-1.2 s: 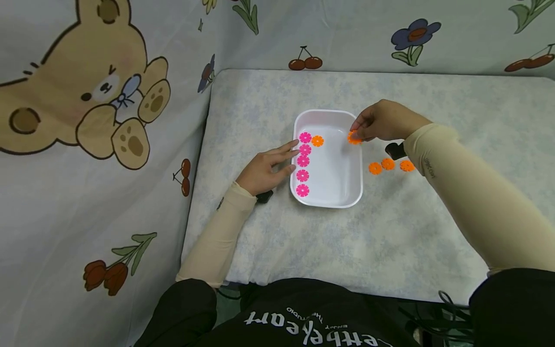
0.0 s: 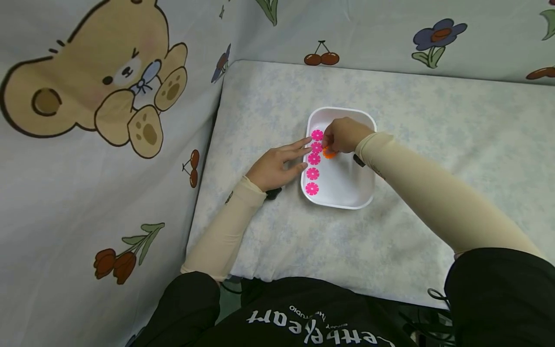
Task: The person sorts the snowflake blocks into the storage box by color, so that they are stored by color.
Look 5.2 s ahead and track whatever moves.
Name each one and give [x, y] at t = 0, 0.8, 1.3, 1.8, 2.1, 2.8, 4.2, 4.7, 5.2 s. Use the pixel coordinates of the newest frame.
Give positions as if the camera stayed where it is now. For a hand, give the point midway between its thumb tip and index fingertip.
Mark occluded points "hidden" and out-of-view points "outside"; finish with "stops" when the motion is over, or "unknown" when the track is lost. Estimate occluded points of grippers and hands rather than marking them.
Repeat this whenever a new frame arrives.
orange snowflake block: [403, 167] [403, 167] [403, 167] [402, 166] [401, 166] [379, 146] [327, 165] stops
right hand: [333, 149] [344, 140] [401, 156] [405, 165] [405, 165] [383, 142] [335, 157] [402, 154] [424, 167]

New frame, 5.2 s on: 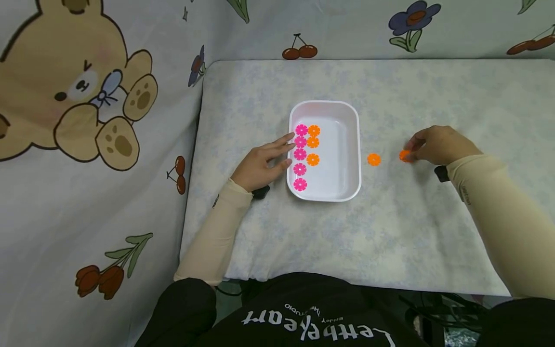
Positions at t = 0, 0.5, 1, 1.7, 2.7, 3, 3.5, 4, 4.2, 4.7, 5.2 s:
orange snowflake block: [406, 155] [406, 155] [402, 151] [313, 165] [311, 171] stops
right hand: [409, 154] [410, 155] [407, 145] [319, 160] [314, 168] [315, 165] [356, 143] [372, 153] [373, 159] [378, 152] unknown

